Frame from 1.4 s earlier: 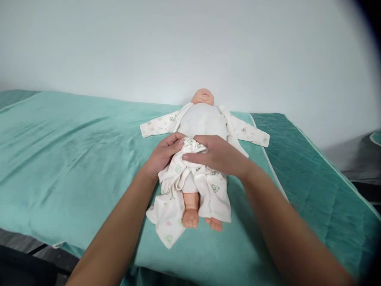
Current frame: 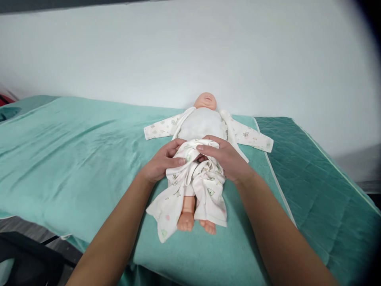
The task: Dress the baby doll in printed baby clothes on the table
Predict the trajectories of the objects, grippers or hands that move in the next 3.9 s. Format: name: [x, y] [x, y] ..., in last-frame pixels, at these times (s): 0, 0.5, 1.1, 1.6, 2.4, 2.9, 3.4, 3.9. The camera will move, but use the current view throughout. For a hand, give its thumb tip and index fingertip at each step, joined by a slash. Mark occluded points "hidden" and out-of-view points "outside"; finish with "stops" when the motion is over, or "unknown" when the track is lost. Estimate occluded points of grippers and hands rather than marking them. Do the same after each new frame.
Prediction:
white printed baby pants: [192, 180] [192, 179] [192, 179] [192, 180] [194, 181] [194, 182] [195, 184] [207, 203]
left hand: [185, 161]/[189, 147] [185, 149]/[189, 148] [185, 153]/[186, 144] [190, 165]/[195, 154] [190, 161]/[196, 148] [186, 153]/[192, 146] [190, 157]/[193, 151] [199, 197]/[196, 197]
right hand: [197, 148]/[198, 149] [198, 152]/[199, 146] [192, 152]/[192, 148] [199, 146]/[197, 146] [195, 153]/[189, 147] [189, 167]/[187, 162] [193, 158]/[190, 153] [196, 186]/[197, 174]

